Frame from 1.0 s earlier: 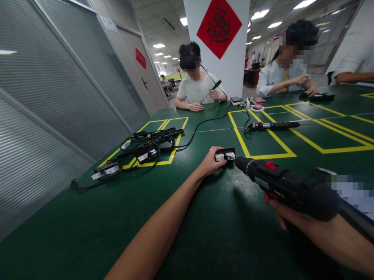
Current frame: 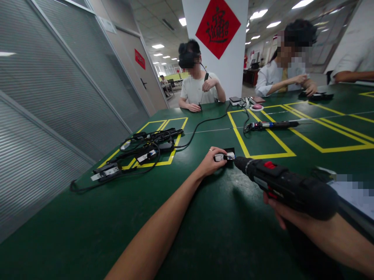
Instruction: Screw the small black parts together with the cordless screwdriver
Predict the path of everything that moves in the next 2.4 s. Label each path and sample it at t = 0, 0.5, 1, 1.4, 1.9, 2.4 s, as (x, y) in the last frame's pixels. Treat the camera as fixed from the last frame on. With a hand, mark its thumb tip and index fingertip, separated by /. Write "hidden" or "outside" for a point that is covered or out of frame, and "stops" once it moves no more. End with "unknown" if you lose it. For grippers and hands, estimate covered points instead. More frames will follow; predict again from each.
right hand: (265, 194)/(269, 203) (267, 194)/(284, 221) unknown

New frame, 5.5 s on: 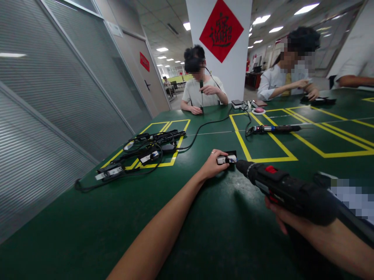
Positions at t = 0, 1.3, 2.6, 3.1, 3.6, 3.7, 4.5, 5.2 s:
black and red cordless screwdriver: (286, 191) hidden (270, 195) (272, 193) (274, 193) stops

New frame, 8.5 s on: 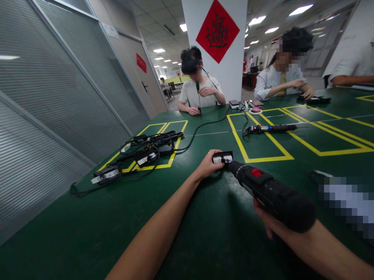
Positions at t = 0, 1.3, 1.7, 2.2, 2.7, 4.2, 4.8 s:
right hand: (256, 207)/(258, 206) (261, 210)/(267, 230) (261, 207)/(267, 227) (262, 206)/(266, 225) (262, 207)/(270, 228) (262, 206)/(276, 235) (261, 207)/(264, 221)

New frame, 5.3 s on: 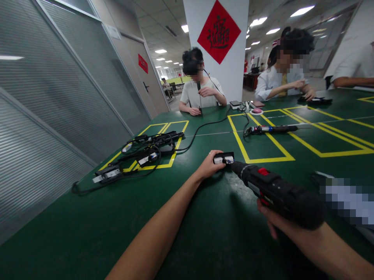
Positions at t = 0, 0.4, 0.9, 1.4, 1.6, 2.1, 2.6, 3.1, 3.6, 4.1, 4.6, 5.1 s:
right hand: (261, 206)/(276, 233) (261, 205)/(267, 224) (261, 205)/(264, 222) (262, 204)/(263, 220) (262, 204)/(271, 230) (262, 204)/(272, 228) (262, 204)/(275, 233) (261, 204)/(260, 214) (262, 204)/(258, 209) (262, 204)/(263, 218) (262, 203)/(274, 230) (262, 204)/(272, 228)

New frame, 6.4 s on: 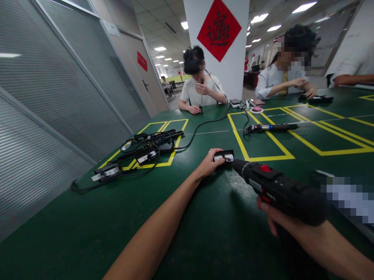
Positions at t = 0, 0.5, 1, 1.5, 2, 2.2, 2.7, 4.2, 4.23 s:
right hand: (263, 202)/(277, 233) (263, 203)/(276, 230) (263, 201)/(277, 231) (262, 202)/(273, 227) (262, 203)/(260, 211) (263, 204)/(260, 209) (261, 203)/(268, 222) (263, 204)/(261, 212) (263, 204)/(261, 212)

